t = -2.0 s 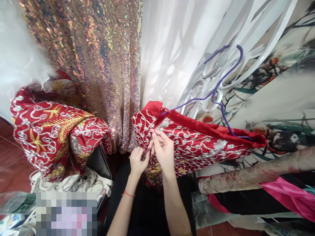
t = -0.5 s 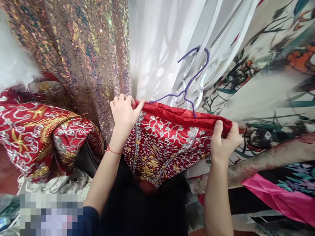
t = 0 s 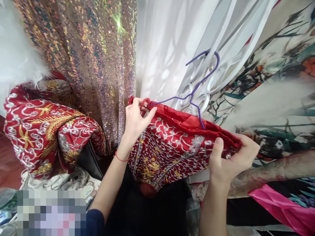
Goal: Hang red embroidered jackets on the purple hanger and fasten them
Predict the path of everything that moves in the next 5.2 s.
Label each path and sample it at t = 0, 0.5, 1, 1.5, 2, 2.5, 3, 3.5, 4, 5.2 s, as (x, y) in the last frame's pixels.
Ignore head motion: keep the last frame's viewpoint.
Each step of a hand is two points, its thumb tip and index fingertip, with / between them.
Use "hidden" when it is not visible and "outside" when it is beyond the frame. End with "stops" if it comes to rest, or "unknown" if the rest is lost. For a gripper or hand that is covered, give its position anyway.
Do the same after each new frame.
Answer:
red embroidered skirt with drawstring: (167, 147) (162, 143) (171, 142) (167, 155) (170, 151) (163, 156) (159, 157) (165, 148) (169, 145) (172, 146)
left hand: (155, 108)/(147, 106) (140, 109)/(133, 103) (137, 128)/(136, 123) (146, 132)/(145, 128) (146, 131)/(145, 129) (143, 129)/(144, 130) (143, 135)/(141, 142) (134, 138)/(137, 143) (138, 156)/(139, 154) (132, 155)/(138, 154)
right hand: (217, 138)/(228, 132) (173, 144)/(171, 141) (144, 123)/(142, 123) (145, 119)/(144, 119) (146, 118)/(147, 120) (142, 130)/(142, 131) (142, 110)/(149, 104) (137, 149)/(140, 140) (127, 191)/(127, 172) (139, 162)/(136, 162)

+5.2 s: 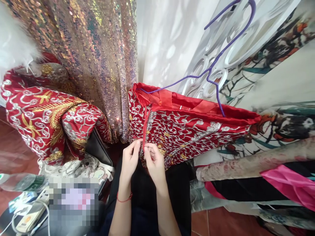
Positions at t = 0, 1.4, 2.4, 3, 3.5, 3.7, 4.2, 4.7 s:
red embroidered skirt with drawstring: (180, 131) (183, 134) (186, 138) (183, 135) (180, 137) (181, 135) (169, 138) (180, 137)
left hand: (138, 142)/(144, 140) (143, 120)/(146, 128) (152, 138)/(145, 146) (140, 128)/(141, 128) (143, 133)/(143, 134) (144, 134)/(146, 136) (120, 126)/(126, 130) (147, 117)/(148, 118)
right hand: (146, 148)/(143, 148) (151, 131)/(145, 123) (137, 135)/(134, 133) (143, 139)/(140, 138) (143, 148)/(144, 144) (148, 144)/(153, 138) (185, 127)/(180, 135) (148, 118)/(146, 117)

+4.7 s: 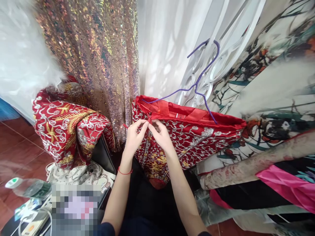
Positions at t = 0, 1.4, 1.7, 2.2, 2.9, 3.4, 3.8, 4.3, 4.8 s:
red embroidered skirt with drawstring: (178, 141) (174, 150) (170, 154) (167, 151) (169, 145) (169, 145) (168, 147) (168, 150) (168, 151)
left hand: (148, 123)/(149, 125) (153, 135)/(148, 134) (152, 137)/(148, 132) (143, 115)/(141, 117) (132, 103)/(133, 103) (134, 110)/(131, 105) (154, 112)/(155, 114) (157, 109)/(155, 109) (157, 109)/(154, 110)
right hand: (149, 124)/(148, 124) (156, 131)/(151, 129) (152, 129)/(147, 130) (154, 119)/(151, 119) (173, 113)/(170, 116) (173, 117)/(172, 117) (160, 116)/(164, 112) (161, 118)/(159, 120) (156, 118)/(158, 119)

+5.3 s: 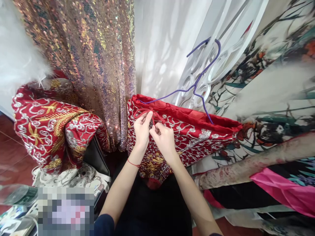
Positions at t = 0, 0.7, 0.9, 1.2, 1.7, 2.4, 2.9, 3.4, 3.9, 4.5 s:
red embroidered skirt with drawstring: (180, 144) (165, 150) (162, 147) (163, 145) (164, 143) (165, 145) (173, 143) stops
red and gold embroidered jacket: (53, 125) (53, 125) (53, 125) (53, 125) (53, 125) (53, 125) (54, 127) (54, 129) (51, 134) (102, 167)
left hand: (154, 112)/(152, 113) (146, 109)/(143, 119) (143, 108)/(139, 110) (139, 102)/(138, 103) (138, 101)/(135, 100) (138, 104)/(136, 97) (69, 149)/(23, 146) (40, 159)/(23, 158) (62, 161)/(44, 155) (77, 177)/(70, 190)
right hand: (153, 127)/(155, 134) (155, 118)/(163, 113) (159, 117)/(160, 118) (167, 110)/(167, 111) (169, 111)/(166, 110) (158, 113)/(159, 105) (55, 151)/(35, 148) (36, 155)/(35, 152) (46, 135)/(41, 133) (100, 139)/(105, 111)

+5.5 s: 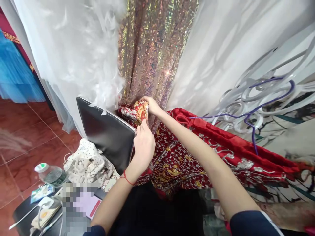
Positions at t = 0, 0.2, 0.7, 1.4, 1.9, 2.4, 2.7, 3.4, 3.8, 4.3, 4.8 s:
red and gold embroidered jacket: (138, 117) (140, 112) (163, 142) (173, 161) (183, 158) (177, 149) (180, 141) (173, 133) (166, 128) (167, 130) (163, 136)
left hand: (146, 134)/(145, 120) (149, 127)/(150, 117) (181, 110)/(186, 103) (219, 115)/(205, 123) (239, 112)/(227, 122) (225, 137)/(227, 128) (178, 154)/(173, 146) (182, 135)/(165, 123) (168, 115)/(159, 106) (166, 125)/(163, 114) (156, 111)/(156, 110)
right hand: (143, 105)/(139, 104) (158, 94)/(152, 94) (208, 95)/(199, 96) (274, 123)/(256, 123) (248, 126)/(243, 144) (259, 132)/(244, 132) (264, 136)/(248, 136) (261, 137)/(244, 135) (259, 138)/(244, 136) (254, 137)/(244, 138) (255, 140)/(245, 141)

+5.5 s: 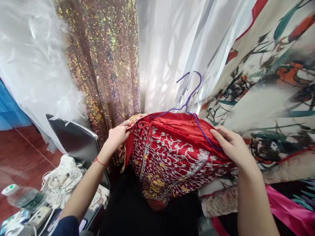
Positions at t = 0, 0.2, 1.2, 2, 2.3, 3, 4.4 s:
red embroidered skirt with drawstring: (175, 159) (175, 159) (172, 146) (175, 147) (170, 149) (181, 160) (170, 145)
red and gold embroidered jacket: (128, 138) (127, 141) (146, 132) (148, 130) (149, 130) (149, 127) (155, 135)
left hand: (130, 131)/(128, 130) (130, 120)/(129, 123) (225, 160)/(216, 150) (205, 157)/(208, 151) (210, 160)/(204, 143) (206, 138)/(200, 133) (193, 164)/(189, 154)
right hand: (210, 132)/(208, 135) (211, 132)/(208, 135) (242, 155)/(239, 154) (244, 167)/(244, 163) (263, 167)/(260, 163) (270, 160)/(265, 156) (213, 175)/(200, 170)

